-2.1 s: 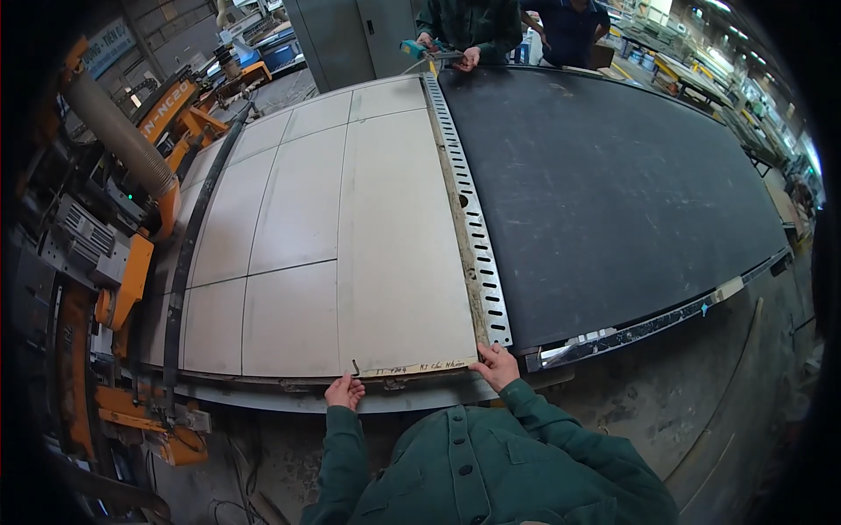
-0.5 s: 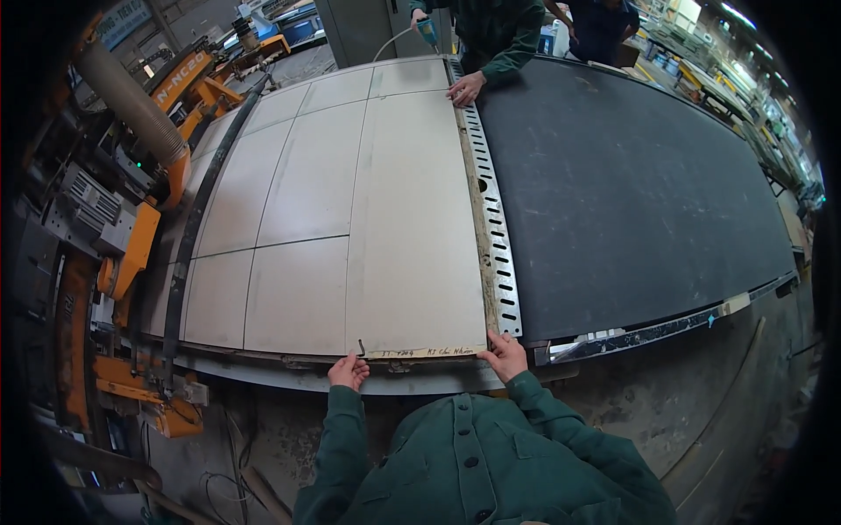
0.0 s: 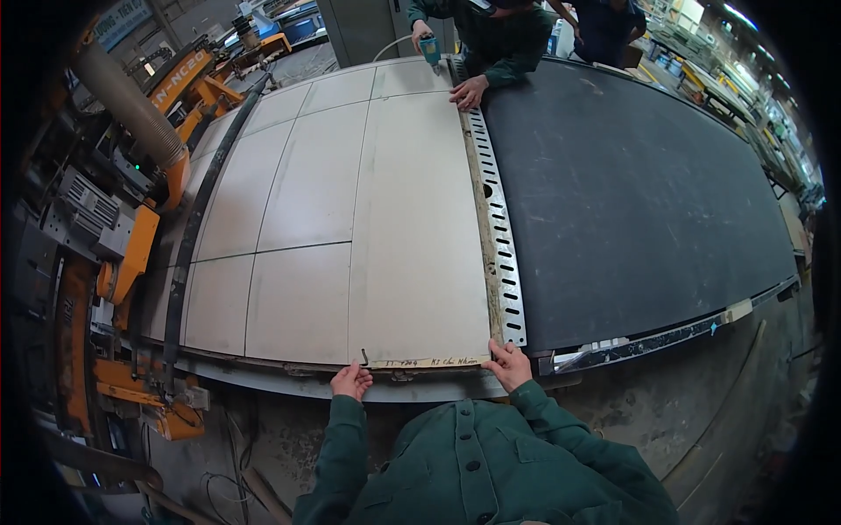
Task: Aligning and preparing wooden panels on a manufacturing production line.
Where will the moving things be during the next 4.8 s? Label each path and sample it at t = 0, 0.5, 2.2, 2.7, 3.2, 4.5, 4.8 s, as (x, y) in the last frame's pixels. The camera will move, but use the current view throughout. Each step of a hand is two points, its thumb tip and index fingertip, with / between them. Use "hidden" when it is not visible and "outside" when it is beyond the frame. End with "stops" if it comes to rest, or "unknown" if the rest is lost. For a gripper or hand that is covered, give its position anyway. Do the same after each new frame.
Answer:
right hand: (486, 366)/(491, 343) (486, 367)/(491, 343) (486, 366)/(492, 343) (486, 367)/(492, 344) (486, 366)/(492, 343) (486, 360)/(493, 340) (484, 236)/(486, 238)

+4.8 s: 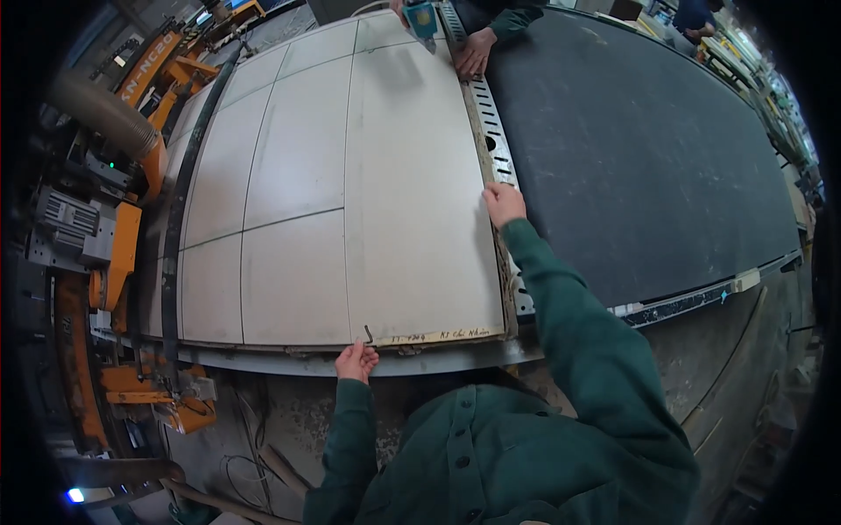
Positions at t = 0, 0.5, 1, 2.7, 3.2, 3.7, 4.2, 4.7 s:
thin wood offcut strip: (498, 243) (493, 233) (498, 262) (510, 310) hidden hidden hidden hidden
left hand: (357, 342)/(363, 348) (357, 346)/(361, 353) (355, 347)/(361, 353) (360, 341)/(364, 348) (360, 336)/(364, 343) (400, 353)/(375, 330) (445, 362)/(432, 349) (472, 336)/(450, 318)
right hand: (487, 194)/(490, 196) (478, 175)/(484, 180) (498, 229)/(502, 227) (505, 340)/(509, 314) (527, 370)/(530, 356) (526, 465)/(532, 459) (552, 480)/(553, 475) (579, 495)/(577, 495)

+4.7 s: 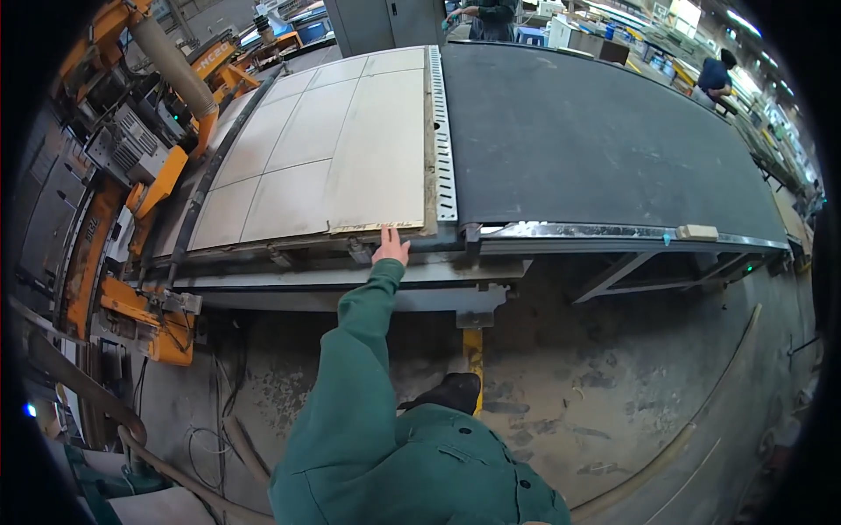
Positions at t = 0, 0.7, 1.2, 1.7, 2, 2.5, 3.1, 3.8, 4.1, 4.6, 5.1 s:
thin wood offcut strip: hidden hidden (624, 366) (643, 448) hidden hidden hidden hidden hidden hidden hidden
left hand: (405, 246)/(390, 230) (410, 235)/(393, 232) (550, 297)/(547, 290) (561, 325)/(555, 331) (598, 331)/(591, 339) (662, 280)/(651, 285) (667, 375)/(663, 380) (649, 403)/(646, 407) (638, 428)/(638, 428) (623, 426)/(624, 424) (578, 412)/(578, 413)
right hand: (545, 491)/(543, 491) (589, 385)/(586, 382) (604, 362)/(604, 364) (624, 449)/(623, 452) (667, 400)/(666, 404) (735, 244)/(733, 245) (725, 229)/(723, 229) (697, 218)/(693, 215) (690, 218)/(687, 216) (694, 212)/(690, 214) (693, 219)/(692, 221)

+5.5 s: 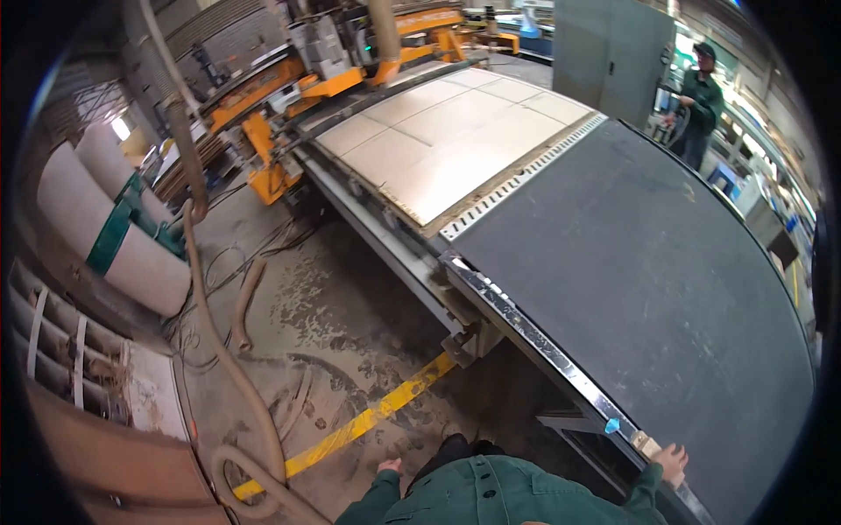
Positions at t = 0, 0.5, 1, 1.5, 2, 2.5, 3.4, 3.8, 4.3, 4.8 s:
left hand: (401, 459)/(399, 463) (401, 414)/(400, 416) (394, 428)/(392, 431) (392, 427)/(392, 431) (415, 283)/(403, 274) (417, 215)/(410, 207) stops
right hand: (675, 446)/(684, 448) (667, 444)/(676, 447) (668, 444)/(676, 447) (668, 443)/(675, 445) (671, 446)/(677, 452) (671, 423)/(677, 430) (575, 364)/(584, 375) (575, 366)/(582, 376) (574, 356)/(581, 367) (576, 365)/(583, 375)

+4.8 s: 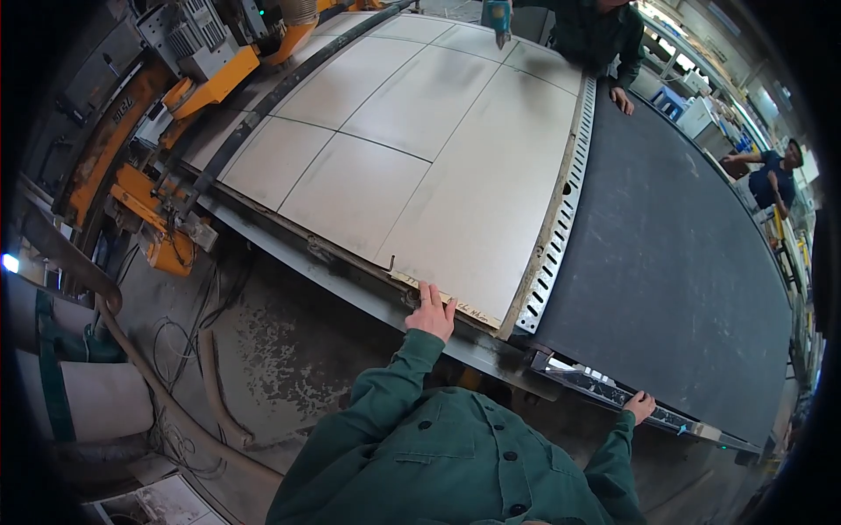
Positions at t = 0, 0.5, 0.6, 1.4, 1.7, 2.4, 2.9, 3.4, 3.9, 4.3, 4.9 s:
left hand: (453, 303)/(431, 288) (430, 289)/(414, 276) (434, 283)/(418, 278) (550, 455)/(550, 441) (593, 462)/(590, 449) (699, 412)/(700, 401) (691, 412)/(691, 404) (708, 424)/(715, 416) (707, 420)/(710, 415) stops
right hand: (644, 392)/(647, 395) (641, 389)/(646, 391) (642, 410)/(650, 410) outside (575, 492)/(577, 490) (711, 445)/(713, 444) (716, 430)/(719, 426) (712, 425)/(715, 421) (710, 424)/(712, 420) stops

